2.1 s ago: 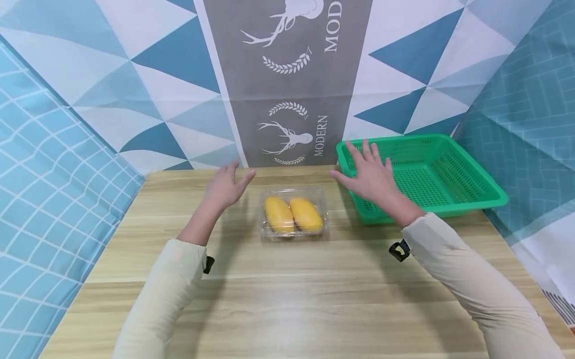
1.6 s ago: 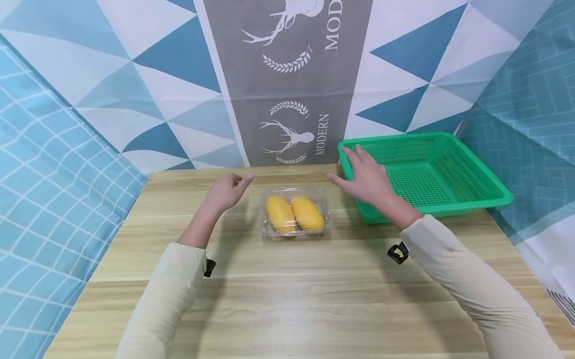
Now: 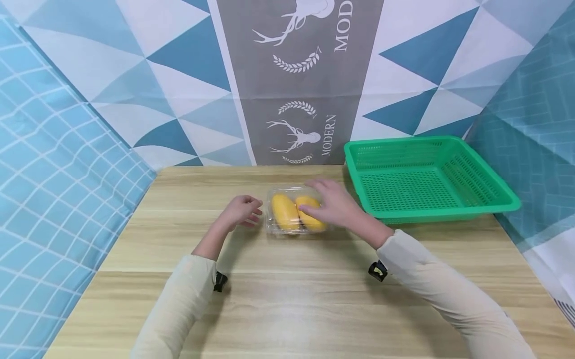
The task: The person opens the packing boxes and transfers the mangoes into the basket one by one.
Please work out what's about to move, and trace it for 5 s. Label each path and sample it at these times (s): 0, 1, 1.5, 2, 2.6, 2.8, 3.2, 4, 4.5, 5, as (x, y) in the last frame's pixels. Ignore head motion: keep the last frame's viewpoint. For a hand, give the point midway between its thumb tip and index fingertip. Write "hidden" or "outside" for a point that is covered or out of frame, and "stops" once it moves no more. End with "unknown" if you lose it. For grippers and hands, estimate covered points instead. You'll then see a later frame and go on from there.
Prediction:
right hand: (298, 195) (275, 214) (270, 218) (269, 223) (269, 223) (269, 222) (267, 221) (268, 223) (270, 225) (273, 227)

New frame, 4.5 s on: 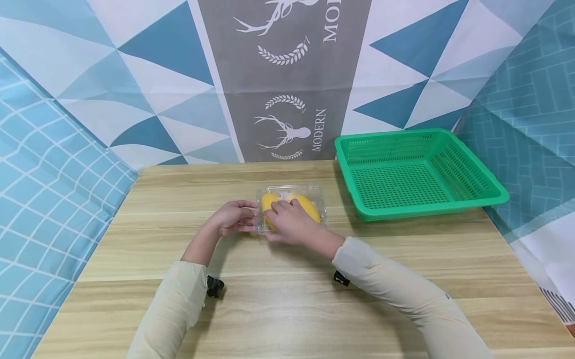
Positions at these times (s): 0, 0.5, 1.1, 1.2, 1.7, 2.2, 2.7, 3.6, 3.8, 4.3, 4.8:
right hand: (260, 226) (263, 228) (262, 227) (262, 226) (261, 225) (262, 226) (262, 229) (288, 225) (294, 224) (300, 221) (302, 217)

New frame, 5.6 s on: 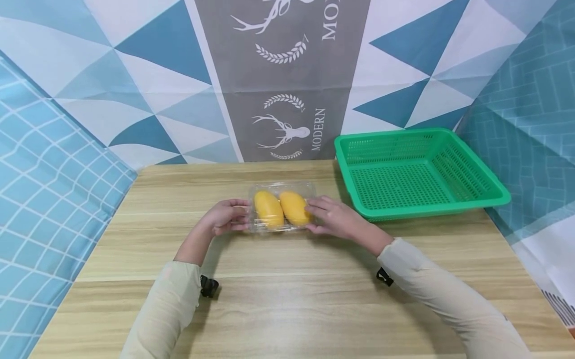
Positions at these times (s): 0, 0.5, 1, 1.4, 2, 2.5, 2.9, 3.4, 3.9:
clear plastic clamshell box: (282, 207) (282, 208) (282, 208) (282, 207) (282, 206) (281, 201) (281, 198) (280, 195) (281, 192)
left hand: (243, 209) (243, 208) (243, 207) (240, 203) (239, 192) (239, 181) (240, 173) (241, 168) (242, 168)
right hand: (301, 220) (302, 219) (303, 217) (302, 219) (302, 201) (308, 171) (307, 166) (307, 163) (307, 161)

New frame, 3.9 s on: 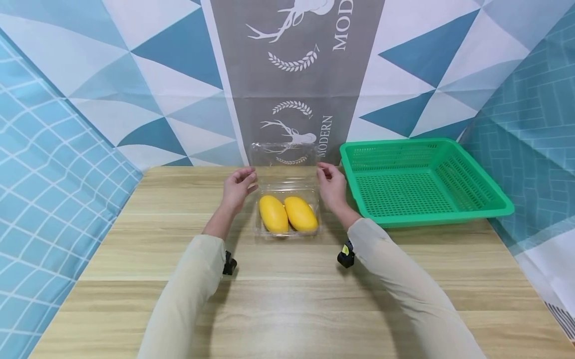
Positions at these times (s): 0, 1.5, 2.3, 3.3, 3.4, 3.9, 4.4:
left hand: (249, 171) (248, 174) (251, 180) (251, 184) stops
right hand: (313, 166) (313, 172) (314, 175) (314, 180) stops

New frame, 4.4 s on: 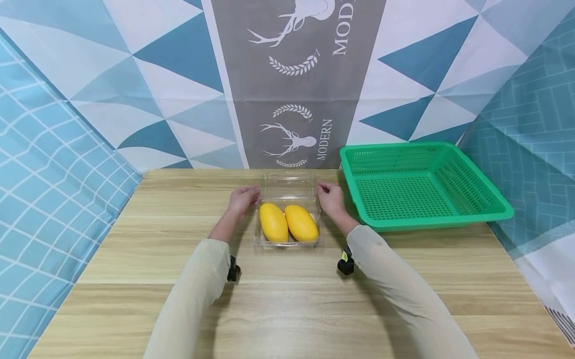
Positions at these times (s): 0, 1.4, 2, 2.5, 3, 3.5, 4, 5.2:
left hand: (252, 188) (249, 197) (250, 200) (251, 202) stops
right hand: (314, 185) (314, 187) (315, 190) (313, 194) (310, 197) (303, 200) (295, 206) (285, 217)

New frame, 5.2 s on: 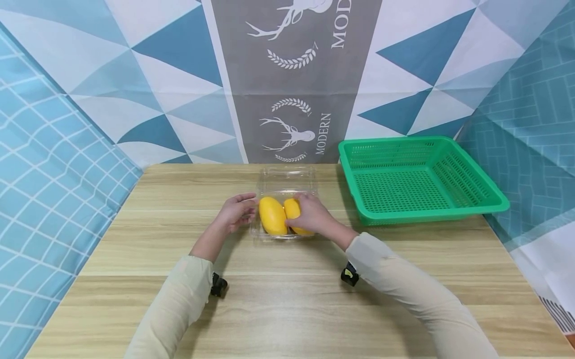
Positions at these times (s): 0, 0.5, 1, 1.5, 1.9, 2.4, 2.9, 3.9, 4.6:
yellow mango: (299, 216) (299, 217) (299, 217) (298, 216) (298, 215) (296, 211) (295, 208) (304, 195) (313, 189)
right hand: (284, 211) (285, 212) (284, 213) (284, 212) (287, 211) (286, 207) (286, 203) (294, 189) (304, 181)

